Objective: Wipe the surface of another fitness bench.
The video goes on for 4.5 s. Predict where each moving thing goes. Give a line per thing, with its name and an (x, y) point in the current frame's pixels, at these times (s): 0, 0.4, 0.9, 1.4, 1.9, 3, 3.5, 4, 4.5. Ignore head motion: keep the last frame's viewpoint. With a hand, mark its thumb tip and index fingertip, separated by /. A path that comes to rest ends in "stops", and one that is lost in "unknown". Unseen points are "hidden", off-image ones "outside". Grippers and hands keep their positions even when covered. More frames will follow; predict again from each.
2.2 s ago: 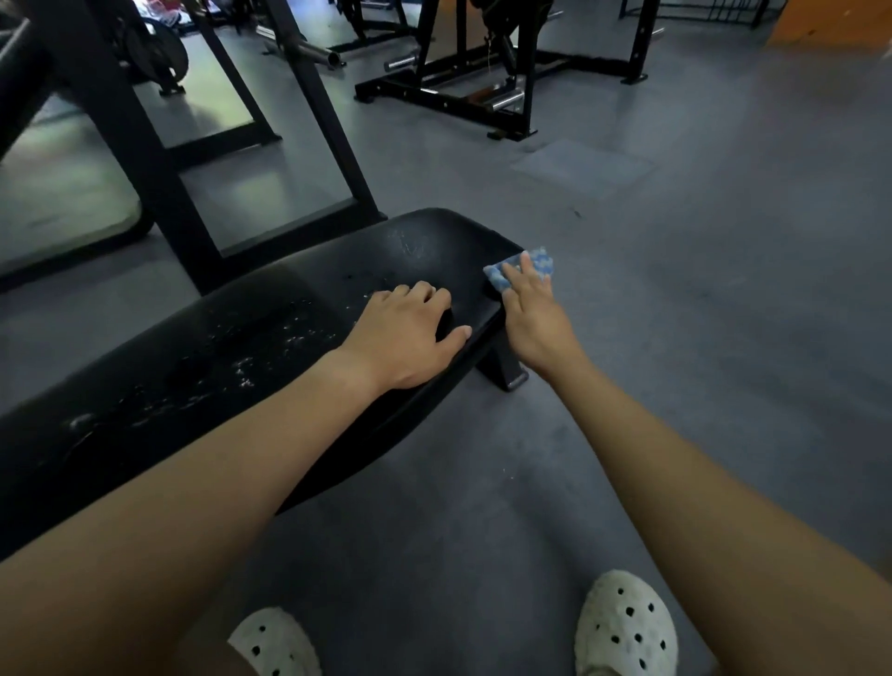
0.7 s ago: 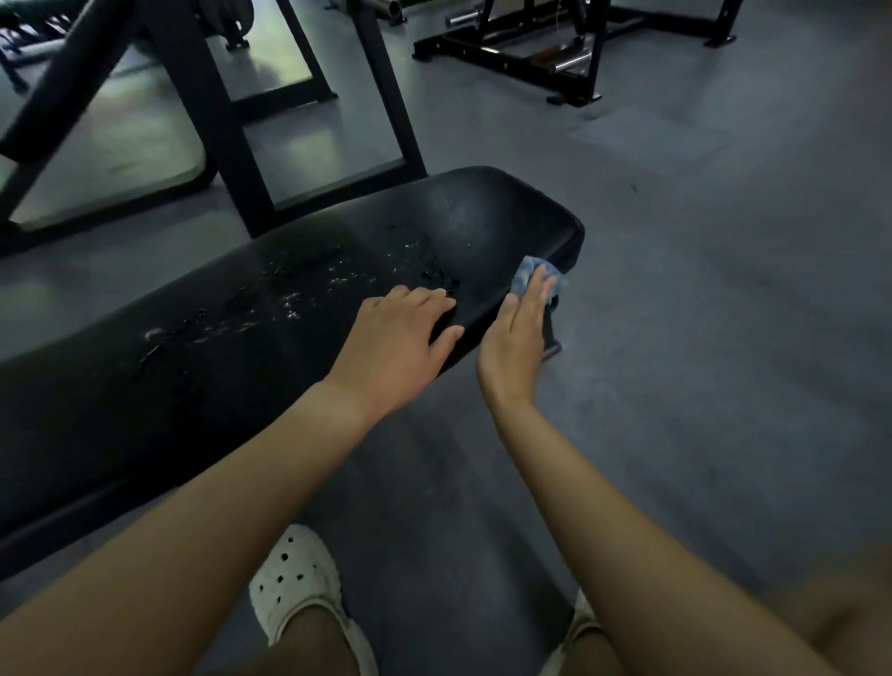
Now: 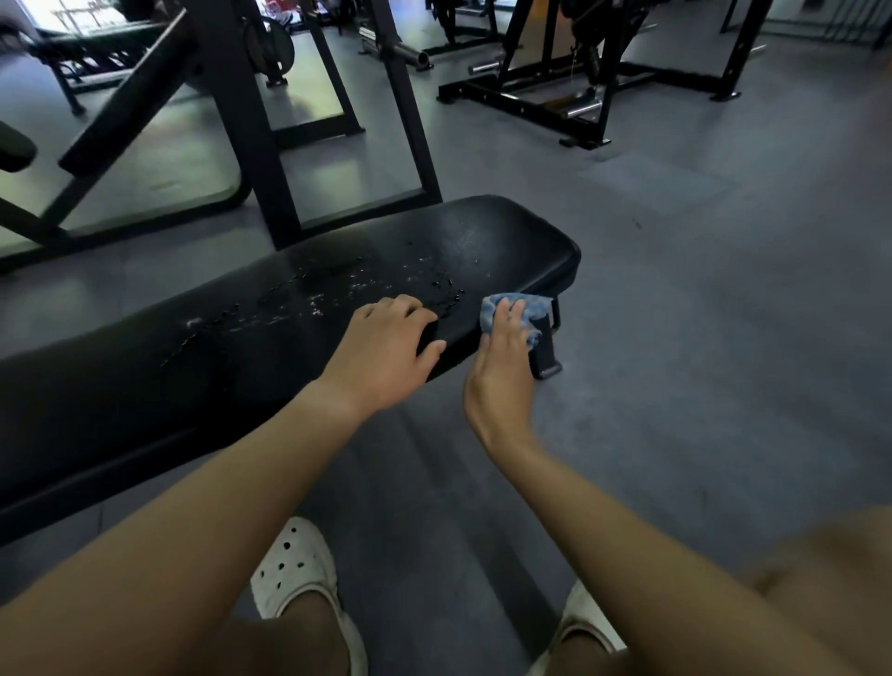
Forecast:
blue cleaning cloth: (514, 315) (510, 272) (489, 266) (464, 279) (447, 285) (442, 254) (454, 230) (438, 226) (405, 232)
left hand: (441, 339)/(433, 313) (428, 345)/(411, 318) (424, 344)/(407, 320) (416, 345)/(408, 320) (394, 318)/(397, 305) (394, 309)/(397, 302) (363, 272)/(358, 256) (347, 258)/(356, 262) (344, 266)/(355, 263)
right hand: (490, 343)/(511, 301) (486, 286)/(482, 267) (472, 285)/(463, 268) (454, 302)/(437, 281) (439, 311)/(417, 291) (422, 278)/(411, 258) (430, 244)/(423, 230) (422, 244)/(410, 231) (391, 252)/(379, 243)

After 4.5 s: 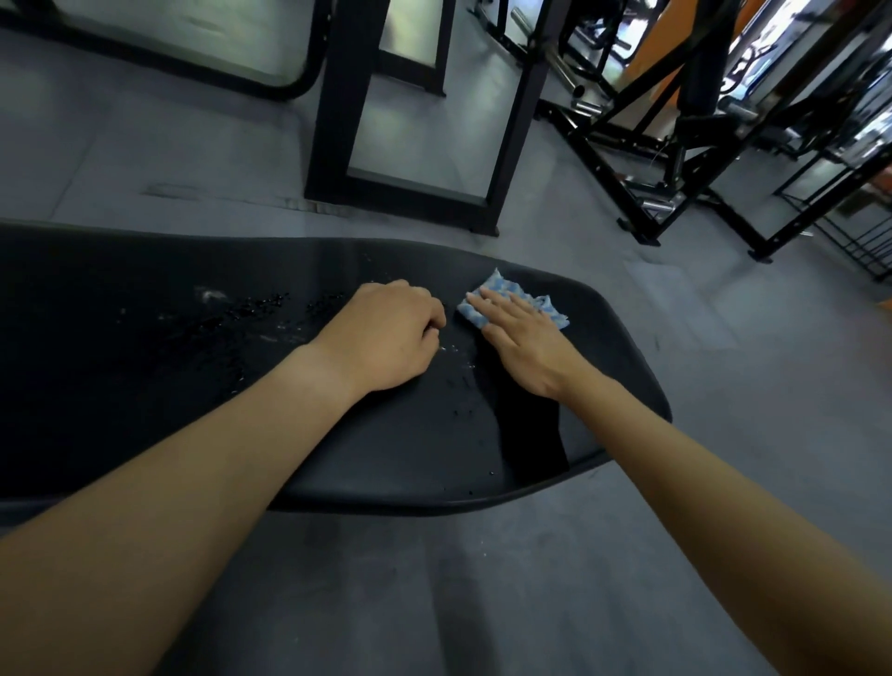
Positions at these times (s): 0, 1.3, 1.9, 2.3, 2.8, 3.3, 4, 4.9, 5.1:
blue cleaning cloth: (511, 304) (513, 273) (494, 286) (458, 303) (449, 280) (449, 256) (449, 283) (445, 383) (458, 398)
left hand: (438, 321)/(445, 317) (432, 313)/(445, 317) (374, 300)/(391, 291) (363, 305)/(378, 291) (362, 290)/(375, 291) (362, 294)/(374, 299) (361, 320)/(375, 311) (372, 496)/(372, 424) (378, 504)/(366, 432)
right hand: (487, 321)/(471, 294) (487, 270)/(483, 250) (467, 291)/(459, 266) (434, 325)/(423, 292) (424, 293)/(420, 264) (421, 259)/(421, 238) (421, 291)/(418, 262) (425, 407)/(411, 367) (440, 421)/(426, 383)

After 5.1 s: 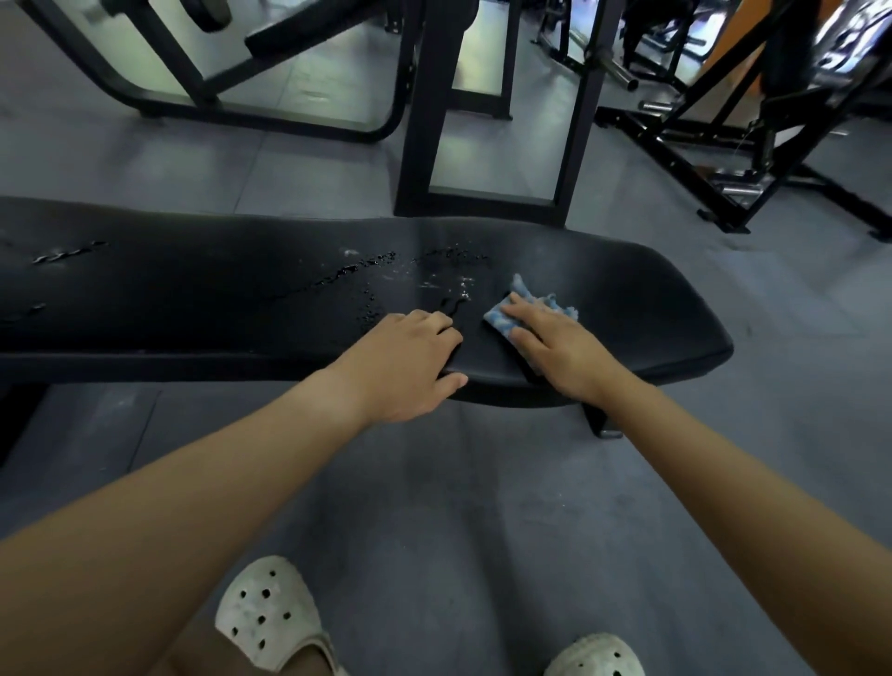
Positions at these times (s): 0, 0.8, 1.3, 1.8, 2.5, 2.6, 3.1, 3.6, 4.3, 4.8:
blue cleaning cloth: (527, 312) (554, 313) (617, 357) (548, 360) (559, 354) (580, 351) (523, 311) (464, 330) (492, 301) (482, 296)
left hand: (470, 369)/(459, 331) (455, 372)/(459, 342) (464, 384)/(458, 356) (461, 380)/(460, 350) (463, 373)/(458, 357) (460, 371)/(457, 356) (417, 349)/(424, 330) (407, 333)/(407, 325) (402, 330)/(411, 318) (399, 311)/(408, 304)
right hand: (513, 327)/(502, 305) (527, 318)/(523, 297) (597, 373)/(585, 347) (527, 383)/(528, 349) (536, 366)/(538, 348) (557, 363)/(557, 349) (505, 312)/(494, 309) (443, 358)/(437, 321) (463, 312)/(466, 288) (458, 311)/(456, 285)

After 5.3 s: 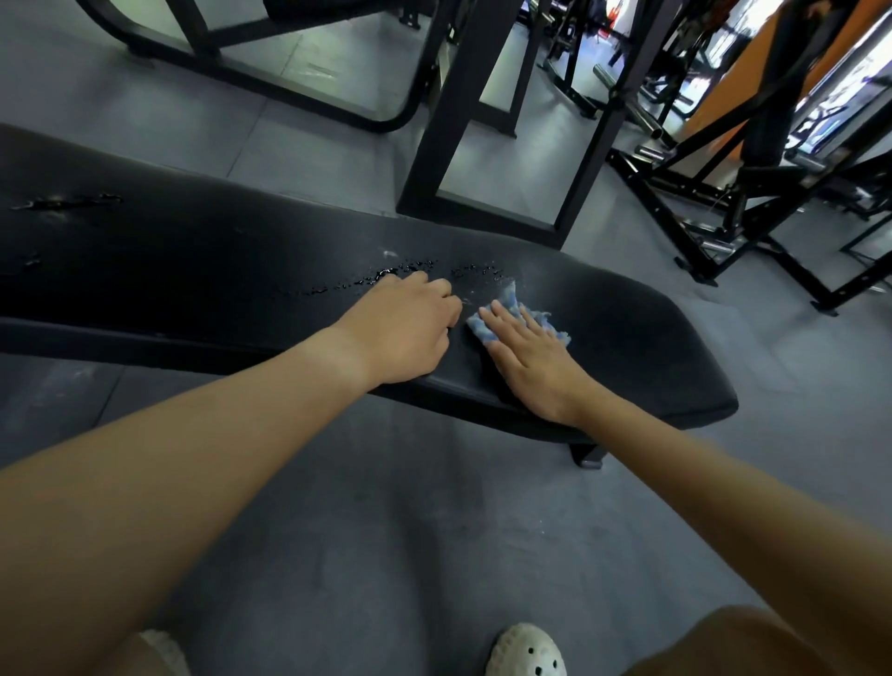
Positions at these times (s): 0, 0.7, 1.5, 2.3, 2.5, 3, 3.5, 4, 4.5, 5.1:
blue cleaning cloth: (514, 321) (517, 303) (516, 245) (458, 241) (492, 240) (488, 271) (493, 279) (490, 309) (450, 328) (463, 347)
left hand: (452, 321)/(454, 319) (444, 310)/(449, 317) (436, 288)/(433, 295) (432, 287)/(435, 293) (434, 288)/(431, 295) (412, 306)/(421, 298) (411, 318)/(414, 305) (409, 325)/(412, 308) (386, 356)/(391, 333) (370, 377)/(374, 342)
right hand: (493, 338)/(484, 308) (499, 316)/(488, 291) (497, 250)/(486, 243) (445, 253)/(436, 238) (471, 244)/(464, 234) (472, 284)/(460, 266) (468, 281)/(468, 263) (473, 325)/(463, 297) (427, 354)/(415, 317) (451, 380)/(438, 336)

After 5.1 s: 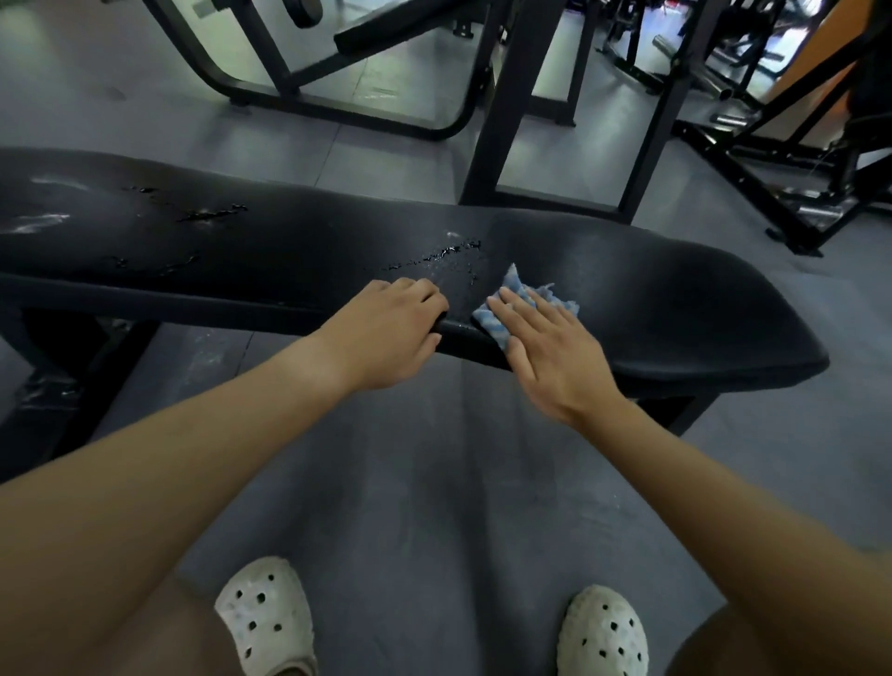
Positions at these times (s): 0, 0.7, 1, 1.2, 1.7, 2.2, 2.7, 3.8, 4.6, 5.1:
blue cleaning cloth: (521, 307) (512, 322) (535, 323) (495, 310) (540, 291) (520, 266) (499, 265) (440, 307) (484, 287) (487, 266)
left hand: (440, 331)/(442, 305) (437, 355)/(431, 316) (435, 348)/(442, 307) (431, 346)/(443, 308) (422, 323)/(419, 300) (423, 321)/(417, 295) (426, 317)/(420, 289) (392, 313)/(406, 300) (420, 294)/(418, 288) (424, 277)/(418, 264)
right hand: (511, 335)/(498, 299) (503, 360)/(495, 314) (510, 353)/(516, 310) (469, 350)/(469, 300) (505, 296)/(512, 275) (494, 276)/(495, 256) (484, 277)/(474, 257) (443, 352)/(447, 348) (478, 301)/(469, 279) (483, 288)/(473, 260)

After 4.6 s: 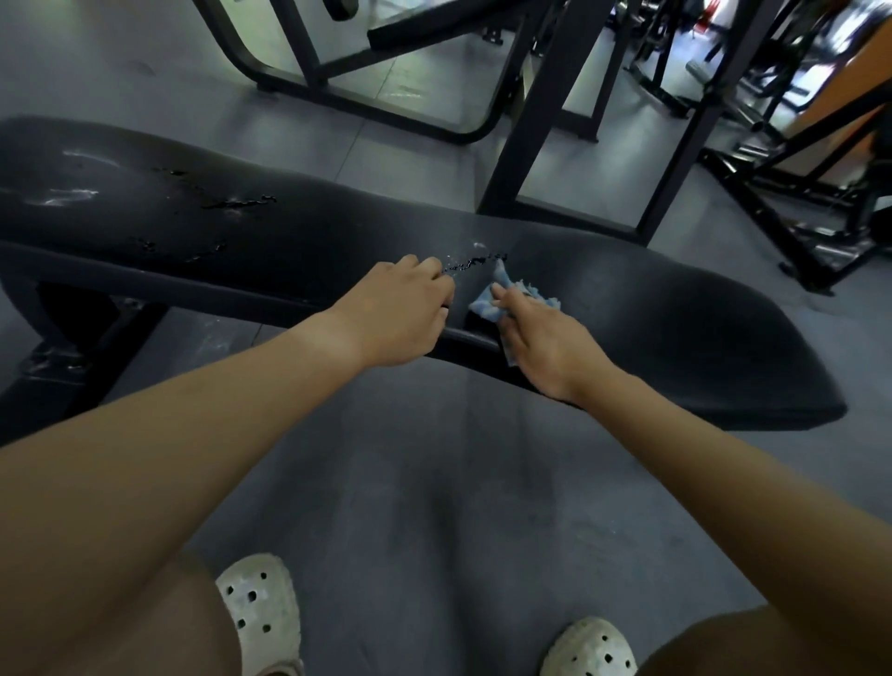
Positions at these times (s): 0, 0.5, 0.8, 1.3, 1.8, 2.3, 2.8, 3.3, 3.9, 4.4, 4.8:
blue cleaning cloth: (510, 302) (514, 281) (538, 258) (511, 261) (518, 231) (513, 219) (513, 223) (499, 218) (486, 218) (461, 275) (481, 251)
left hand: (447, 304)/(445, 297) (452, 287)/(445, 273) (443, 274)/(439, 260) (455, 268)/(441, 261) (453, 262)/(443, 258) (455, 257)/(446, 255) (452, 260)/(449, 253) (448, 259)/(447, 256) (447, 262)/(449, 252) (435, 306)/(417, 264) (408, 325)/(404, 276)
right hand: (504, 316)/(495, 292) (509, 303)/(500, 273) (523, 272)/(521, 260) (503, 279)/(489, 257) (503, 244)/(495, 224) (501, 233)/(496, 212) (518, 243)/(499, 222) (491, 226)/(481, 221) (481, 228)/(470, 219) (450, 298)/(436, 278) (465, 264)/(456, 260)

